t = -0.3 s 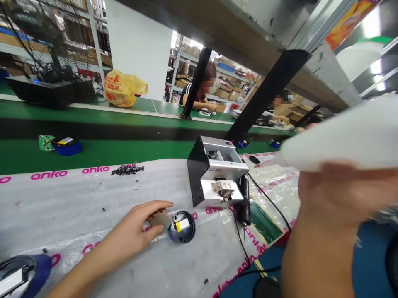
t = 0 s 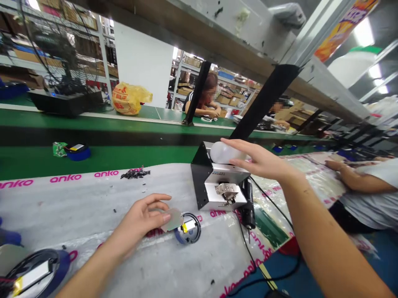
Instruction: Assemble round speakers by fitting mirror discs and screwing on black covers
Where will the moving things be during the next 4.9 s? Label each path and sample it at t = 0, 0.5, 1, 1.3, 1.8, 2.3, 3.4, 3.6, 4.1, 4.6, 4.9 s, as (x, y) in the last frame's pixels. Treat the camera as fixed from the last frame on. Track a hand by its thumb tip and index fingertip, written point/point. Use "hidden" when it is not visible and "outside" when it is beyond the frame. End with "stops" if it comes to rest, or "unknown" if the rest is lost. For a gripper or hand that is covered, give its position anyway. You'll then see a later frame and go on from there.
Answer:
mirror disc with circuit board: (172, 219) (178, 215) (183, 209) (185, 213) (174, 220) (174, 218) (174, 217) (187, 215) (198, 229) stops
left hand: (173, 212)/(171, 199) (160, 194)/(163, 194) (144, 177)/(146, 182) (158, 192)/(155, 191) (168, 202)/(163, 217) (168, 202)/(161, 221) (167, 203)/(165, 221) (186, 227)/(187, 208) (188, 244)/(194, 210) (187, 214)/(191, 213) (189, 216)/(193, 218)
right hand: (230, 160)/(222, 140) (182, 217)/(168, 210) (188, 217)/(177, 205) (190, 222)/(178, 204) (177, 234)/(171, 210) (180, 226)/(171, 209) (178, 224)/(172, 206) (188, 219)/(178, 198) (196, 240)/(190, 220) (200, 240)/(192, 218) (199, 236)/(190, 213)

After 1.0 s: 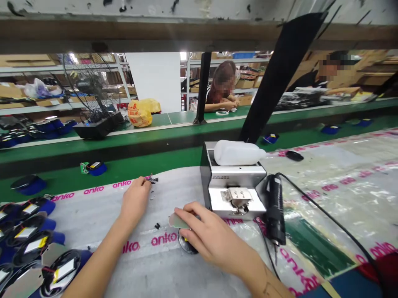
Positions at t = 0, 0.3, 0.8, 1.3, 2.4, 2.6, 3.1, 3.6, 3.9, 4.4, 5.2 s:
mirror disc with circuit board: (179, 220) (182, 224) (168, 232) (169, 230) (171, 228) (182, 228) (195, 244) (200, 245) (198, 241) (184, 238) (184, 239)
left hand: (151, 186)/(154, 190) (159, 201)/(159, 200) (161, 214)/(162, 228) (162, 213)/(159, 232) (165, 214)/(163, 231) (179, 241)/(183, 219) (188, 259)/(197, 221) (189, 224)/(196, 223) (191, 227)/(197, 228) (185, 235)/(197, 222) (185, 227)/(194, 222)
right hand: (183, 230)/(175, 215) (188, 235)/(174, 214) (172, 247)/(165, 222) (176, 239)/(165, 220) (175, 236)/(168, 217) (186, 231)/(172, 209) (195, 255)/(186, 233) (201, 256)/(189, 231) (200, 251)/(187, 225) (192, 246)/(180, 232) (192, 245)/(180, 237)

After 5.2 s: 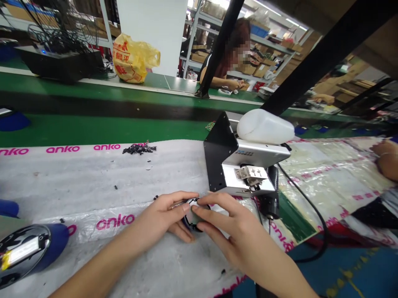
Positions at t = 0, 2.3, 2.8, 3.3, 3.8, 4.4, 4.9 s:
round blue speaker body: (194, 215) (200, 213) (195, 217) (194, 217) (189, 218) (186, 216) (194, 217)
round black cover: hidden (393, 211) (235, 220) (221, 222) (198, 218) stops
left hand: (195, 201)/(201, 196) (214, 213)/(197, 199) (207, 217)/(194, 203) (204, 217)/(195, 204) (190, 214)/(196, 203) (195, 237)/(203, 206) (210, 210)/(197, 206)
right hand: (205, 220)/(191, 212) (391, 193)/(369, 186) (232, 240)/(244, 204) (222, 237)/(220, 211) (206, 236)/(189, 203) (204, 231)/(185, 202) (288, 184)/(285, 186)

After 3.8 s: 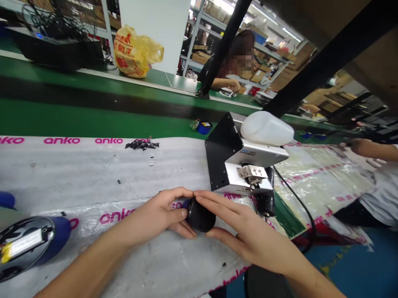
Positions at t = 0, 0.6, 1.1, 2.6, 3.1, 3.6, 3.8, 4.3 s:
black electric screwdriver: (267, 194) (267, 194) (267, 194) (360, 198) (339, 206) (321, 213) outside (391, 185)
left hand: (195, 210)/(199, 199) (202, 231)/(208, 202) (214, 206)/(200, 203) (213, 209)/(207, 201) (212, 209)/(209, 201) (212, 208)/(210, 201) (210, 226)/(197, 187) (205, 225)/(208, 192)
right hand: (210, 231)/(194, 199) (208, 226)/(190, 198) (284, 184)/(280, 186) unknown

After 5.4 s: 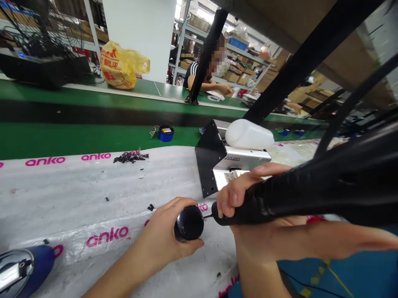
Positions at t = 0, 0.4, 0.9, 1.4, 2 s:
black electric screwdriver: (308, 189) (336, 196) (382, 170) (393, 144) (359, 179)
round blue speaker body: (187, 224) (187, 223) (186, 226) (185, 219) (162, 194)
round black cover: (190, 223) (190, 222) (188, 226) (187, 217) (163, 191)
left hand: (196, 240)/(200, 208) (194, 239)/(203, 209) (197, 234)/(200, 207) (195, 229)/(198, 193) (172, 191)/(166, 174)

